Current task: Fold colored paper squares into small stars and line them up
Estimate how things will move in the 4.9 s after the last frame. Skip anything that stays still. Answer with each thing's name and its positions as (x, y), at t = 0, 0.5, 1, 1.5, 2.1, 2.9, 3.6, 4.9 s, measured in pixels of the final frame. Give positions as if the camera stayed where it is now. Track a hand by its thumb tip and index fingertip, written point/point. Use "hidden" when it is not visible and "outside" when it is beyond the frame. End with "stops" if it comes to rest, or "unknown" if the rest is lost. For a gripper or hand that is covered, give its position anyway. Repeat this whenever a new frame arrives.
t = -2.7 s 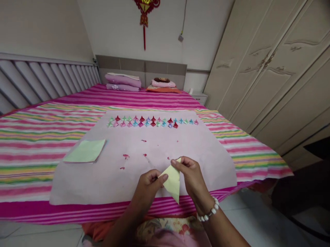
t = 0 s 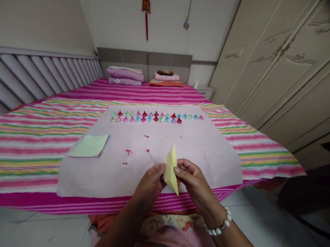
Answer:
pale yellow folded paper: (171, 170) (173, 169) (177, 164) (173, 165) (176, 166) (173, 162) (173, 163) (169, 160)
left hand: (168, 163)/(173, 169) (168, 162)/(166, 172) (173, 157)/(171, 156) (172, 161)/(171, 152) (176, 165)/(176, 154) (165, 155)/(172, 151) (168, 162)/(164, 162) (172, 161)/(174, 156)
right hand: (173, 168)/(172, 165) (174, 168)/(174, 158) (173, 159)/(175, 161) (176, 159)/(172, 159) (182, 160)/(177, 157) (183, 154)/(177, 154) (177, 155)/(178, 152) (178, 164)/(178, 153)

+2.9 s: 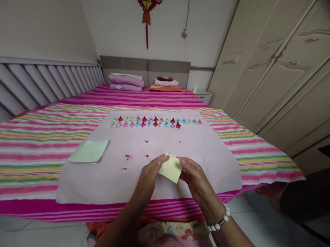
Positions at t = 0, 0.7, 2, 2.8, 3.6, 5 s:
pale yellow folded paper: (171, 168) (171, 169) (167, 167) (168, 169) (163, 165) (168, 169)
left hand: (163, 161)/(170, 158) (166, 169)/(163, 168) (170, 167)/(172, 162) (171, 174)/(170, 173) (168, 170)/(168, 160) (162, 166)/(169, 164)
right hand: (180, 160)/(175, 160) (174, 161)/(176, 158) (176, 170)/(176, 159) (177, 170)/(177, 163) (171, 170)/(171, 165) (184, 185)/(170, 181)

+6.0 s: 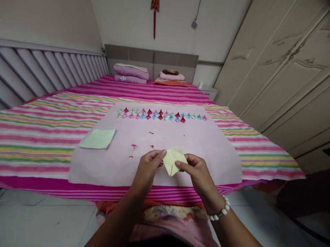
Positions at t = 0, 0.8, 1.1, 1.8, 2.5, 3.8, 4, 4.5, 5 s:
pale yellow folded paper: (174, 161) (176, 155) (178, 158) (178, 157) (174, 158) (180, 153) (182, 160) (182, 160) (177, 156)
left hand: (169, 152)/(171, 153) (173, 161)/(173, 165) (174, 161)/(170, 156) (175, 163)/(177, 155) (174, 160)/(175, 159) (176, 155)/(175, 161) (176, 159)/(174, 165) (176, 159)/(175, 164) (181, 160)/(180, 157)
right hand: (176, 161)/(178, 164) (177, 157)/(177, 158) (177, 159)/(178, 161) (181, 161)/(184, 144) (178, 158)/(174, 156) (183, 150)/(185, 156) (185, 151)/(185, 158) (182, 159)/(182, 158) (182, 157)/(178, 158)

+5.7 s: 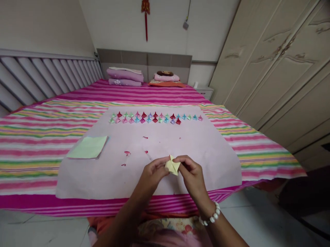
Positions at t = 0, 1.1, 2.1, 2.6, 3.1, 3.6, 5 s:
pale yellow folded paper: (173, 166) (177, 166) (175, 159) (173, 161) (170, 161) (169, 169) (171, 162)
left hand: (171, 166)/(171, 158) (174, 167)/(170, 162) (174, 166)/(169, 165) (174, 168)/(169, 167) (167, 165)/(161, 157) (169, 169)/(170, 167) (168, 163)/(166, 162)
right hand: (178, 163)/(174, 163) (179, 155)/(175, 152) (171, 159)/(173, 163) (177, 155)/(175, 162) (171, 165)/(175, 150) (171, 170)/(172, 165) (177, 162)/(173, 152)

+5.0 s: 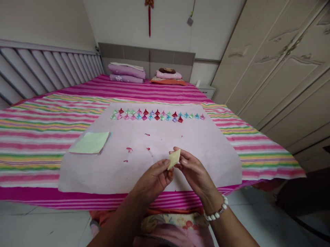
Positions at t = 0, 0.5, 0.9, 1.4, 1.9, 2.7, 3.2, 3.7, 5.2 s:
pale yellow folded paper: (174, 159) (172, 161) (171, 164) (169, 170) (168, 168) (170, 164) (175, 168) (173, 167) (172, 168)
left hand: (171, 160)/(169, 159) (172, 162)/(175, 164) (168, 163)/(169, 161) (166, 167)/(170, 166) (170, 167)/(167, 157) (171, 163)/(170, 165) (172, 167)/(169, 166) (170, 165)/(168, 164) (174, 162)/(174, 162)
right hand: (181, 160)/(176, 149) (176, 164)/(179, 163) (175, 164)/(177, 163) (174, 167)/(174, 165) (172, 168)/(173, 163) (172, 163)/(174, 168) (177, 159)/(177, 170) (173, 164)/(171, 164) (176, 166)/(177, 157)

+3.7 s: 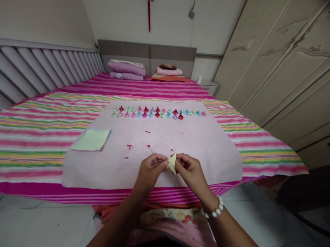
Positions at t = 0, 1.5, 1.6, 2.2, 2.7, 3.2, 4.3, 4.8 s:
left hand: (170, 162)/(168, 161) (174, 159)/(174, 158) (172, 158)/(173, 156) (171, 161)/(171, 165) (170, 160)/(169, 166) (170, 161)/(168, 167) (174, 169)/(173, 167) (172, 166)/(172, 169)
right hand: (172, 161)/(170, 161) (175, 162)/(177, 154) (177, 159)/(176, 155) (173, 162)/(175, 165) (173, 163)/(174, 167) (174, 162)/(176, 163) (174, 168)/(175, 166) (175, 169)/(176, 168)

